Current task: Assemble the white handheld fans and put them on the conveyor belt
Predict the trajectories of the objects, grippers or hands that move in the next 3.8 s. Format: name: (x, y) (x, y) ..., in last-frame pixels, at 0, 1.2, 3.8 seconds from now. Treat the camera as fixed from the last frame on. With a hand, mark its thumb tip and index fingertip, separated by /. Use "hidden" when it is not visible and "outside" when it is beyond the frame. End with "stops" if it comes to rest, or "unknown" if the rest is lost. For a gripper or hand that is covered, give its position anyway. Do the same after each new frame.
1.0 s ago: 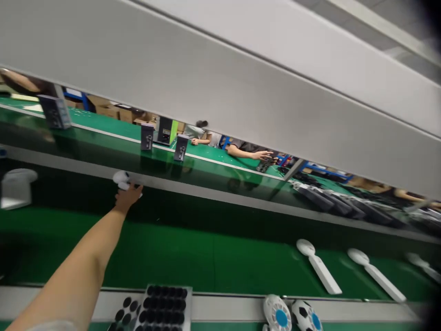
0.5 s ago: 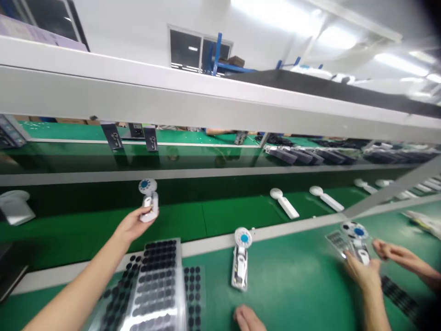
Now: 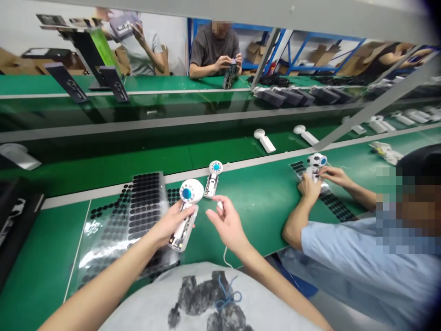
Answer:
white handheld fan: (185, 213) (196, 214) (243, 179)
white handheld fan: (19, 155) (19, 155) (81, 145)
thin white charging cable: (225, 252) (229, 255) (215, 204)
left hand: (196, 208)/(196, 202) (197, 202)/(196, 202) (94, 145)/(82, 143)
right hand: (208, 210)/(211, 199) (203, 222)/(203, 223) (201, 199)/(207, 196)

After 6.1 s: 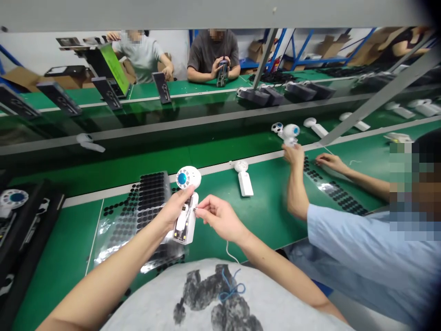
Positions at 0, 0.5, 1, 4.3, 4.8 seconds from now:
white handheld fan: (186, 203) (194, 206) (197, 207) (227, 174) (227, 174)
white handheld fan: (90, 143) (90, 143) (90, 143) hidden (185, 213)
thin white charging cable: (227, 248) (228, 249) (231, 249) (247, 260) (225, 260)
left hand: (194, 186)/(194, 199) (206, 195)/(205, 194) (211, 197)/(208, 197) unknown
right hand: (197, 212)/(199, 211) (201, 215)/(205, 216) (206, 212)/(208, 227) (218, 216)/(209, 221) (203, 217)/(204, 226)

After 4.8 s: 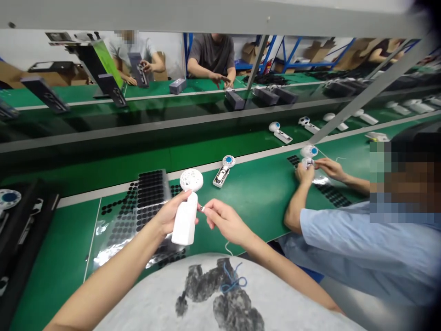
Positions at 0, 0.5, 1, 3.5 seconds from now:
white handheld fan: (187, 206) (186, 200) (195, 202) (232, 157)
left hand: (193, 193)/(197, 201) (189, 187)/(197, 188) (203, 193)/(203, 190) (237, 161)/(229, 158)
right hand: (205, 209)/(206, 217) (210, 207)/(209, 213) (207, 209)/(210, 217) (302, 157)/(302, 153)

